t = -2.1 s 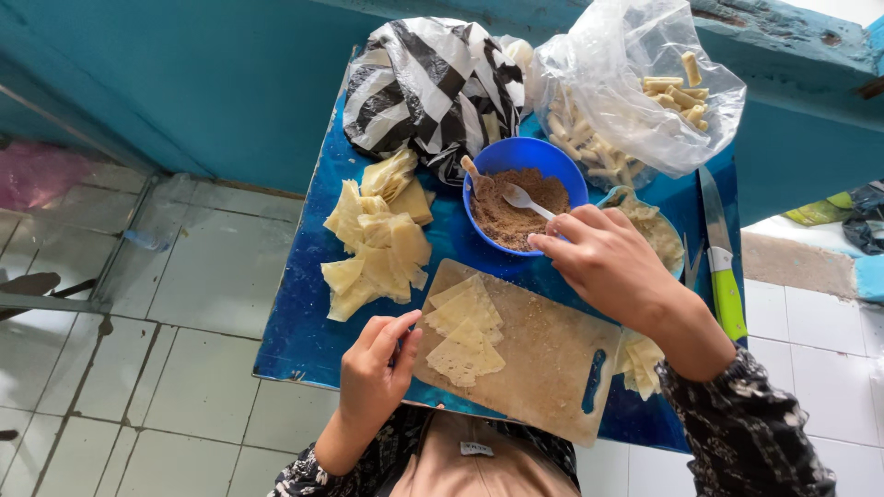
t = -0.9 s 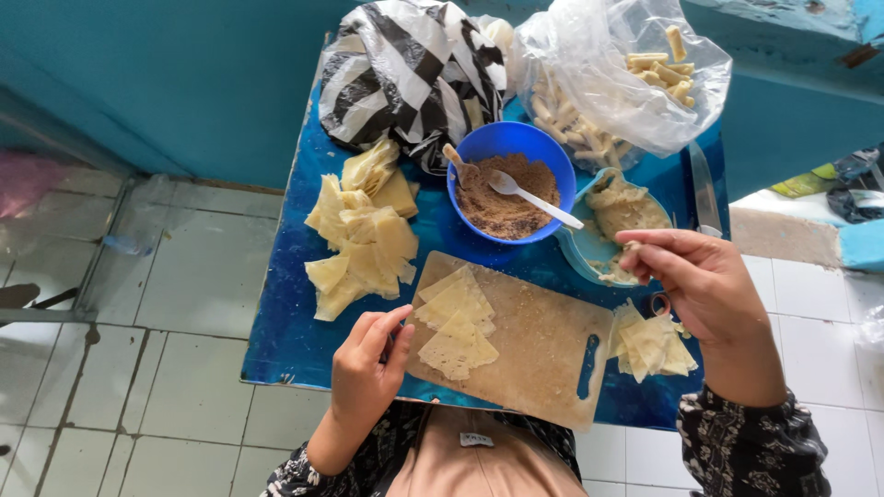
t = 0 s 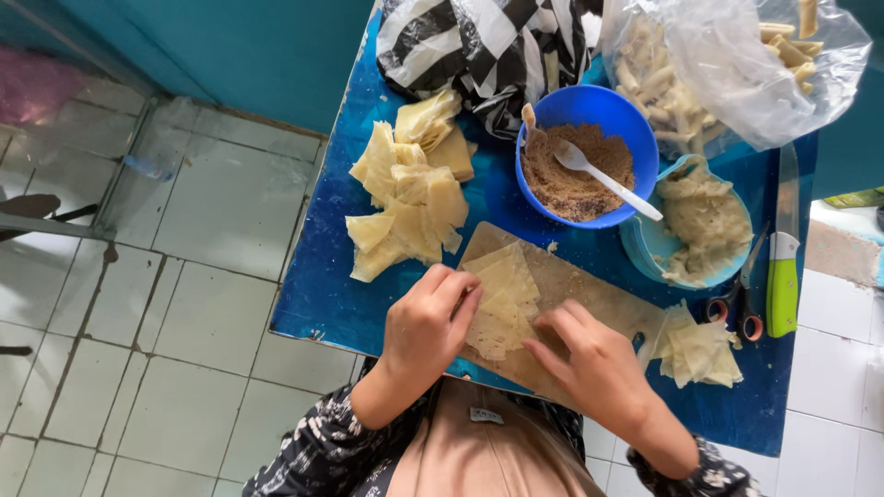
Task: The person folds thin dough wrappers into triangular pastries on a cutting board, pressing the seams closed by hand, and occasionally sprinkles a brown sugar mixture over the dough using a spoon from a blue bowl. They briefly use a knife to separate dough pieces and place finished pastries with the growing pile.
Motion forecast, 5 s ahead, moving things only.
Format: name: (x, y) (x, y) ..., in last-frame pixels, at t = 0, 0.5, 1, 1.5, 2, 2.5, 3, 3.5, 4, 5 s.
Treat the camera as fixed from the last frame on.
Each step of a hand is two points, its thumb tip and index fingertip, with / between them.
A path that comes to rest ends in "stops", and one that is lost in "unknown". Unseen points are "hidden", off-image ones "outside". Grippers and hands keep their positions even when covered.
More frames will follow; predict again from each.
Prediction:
white plastic spoon: (604, 178) (604, 178) (604, 178) (604, 178) (604, 178) (604, 178) (604, 178) (598, 173) (600, 147) (609, 382)
triangular dough wrapper: (499, 329) (547, 353) (555, 352) (557, 355) (555, 356) (556, 356) (564, 353) (557, 349) (565, 353) (556, 352)
left hand: (478, 294)/(474, 286) (477, 289)/(473, 281) (528, 355)/(513, 341) (533, 358)/(519, 354) (535, 358)/(519, 347) (537, 357)/(524, 342) (539, 352)/(535, 351) (539, 351)/(518, 343) (545, 352)/(534, 350) (529, 356)/(528, 347)
right hand: (532, 344)/(541, 327) (574, 369)/(579, 363) (652, 288)/(668, 264) (625, 312)/(623, 295) (599, 365)/(569, 316) (605, 368)/(570, 323) (669, 318)/(672, 271) (624, 197)/(643, 177) (629, 144)/(614, 138) (661, 407)/(644, 387)

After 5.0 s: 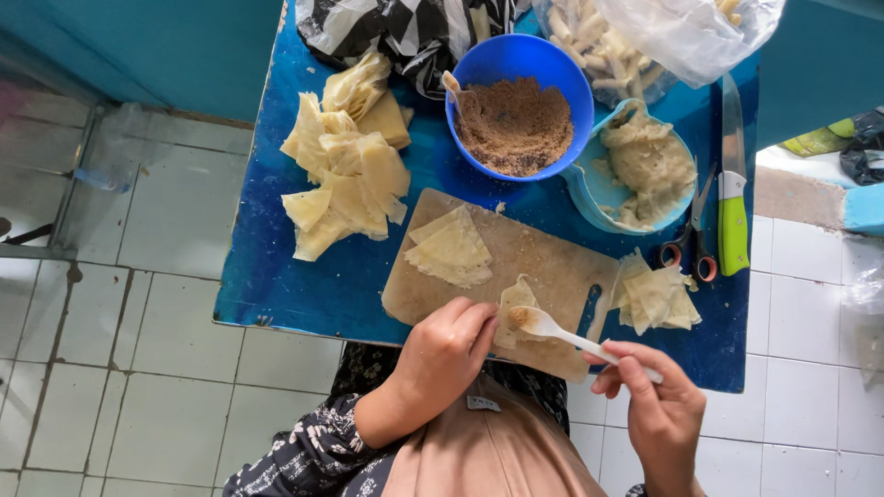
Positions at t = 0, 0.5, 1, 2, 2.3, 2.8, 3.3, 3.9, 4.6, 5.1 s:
white plastic spoon: (576, 341) (551, 340) (538, 108) (536, 134) stops
triangular dough wrapper: (518, 315) (523, 315) (522, 315) (521, 313) (521, 308) (520, 305) (520, 299) (516, 300) (521, 294) (514, 306)
left hand: (494, 324)/(492, 314) (501, 325)/(498, 319) (505, 326)/(499, 321) (505, 330)/(507, 311) (496, 341)/(501, 329) (504, 330)/(499, 321) (492, 328)/(495, 318) (499, 302)/(504, 289) (505, 311)/(504, 298) (503, 329)/(510, 314)
right hand: (630, 361)/(613, 343) (581, 390)/(578, 378) (564, 98)/(574, 74) (532, 329)/(540, 314) (534, 353)/(527, 328) (524, 329)/(533, 326) (521, 328)/(525, 318) (517, 326)/(524, 310) (520, 319)/(524, 305) (519, 330)/(520, 315)

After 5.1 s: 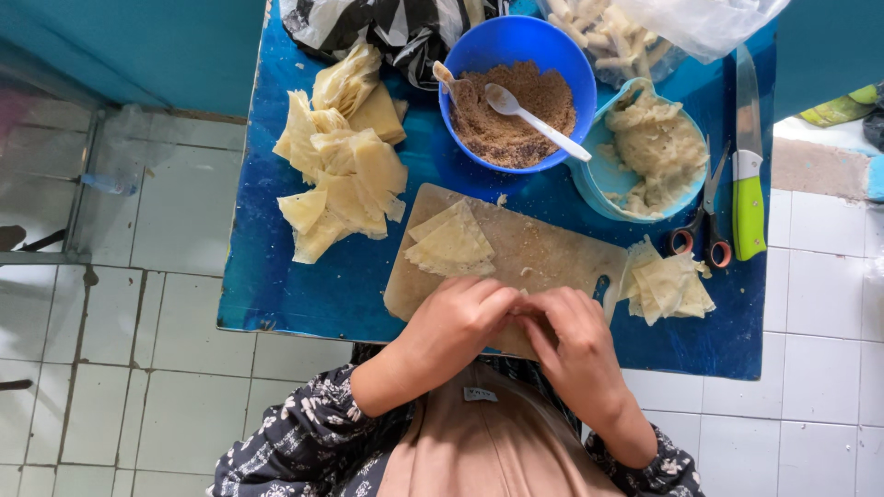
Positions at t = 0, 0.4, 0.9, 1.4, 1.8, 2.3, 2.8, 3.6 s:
triangular dough wrapper: (521, 298) (525, 299) (524, 298) (519, 289) (631, 149) hidden hidden hidden
triangular dough wrapper: (452, 244) (452, 244) (452, 244) (452, 244) (452, 244) (452, 244) (481, 280) (525, 300)
left hand: (509, 322)/(516, 307) (504, 330)/(514, 298) (500, 323)/(513, 290) (459, 275)/(468, 235) (440, 245)/(431, 210) (435, 224)/(433, 217) (440, 216)/(429, 214) (502, 302)/(496, 288)
right hand: (527, 321)/(526, 307) (529, 325)/(533, 305) (535, 318)/(534, 297) (528, 306)/(529, 282) (640, 161)/(654, 160) (586, 184)/(585, 184) (538, 320)/(522, 293) (572, 105)/(579, 99)

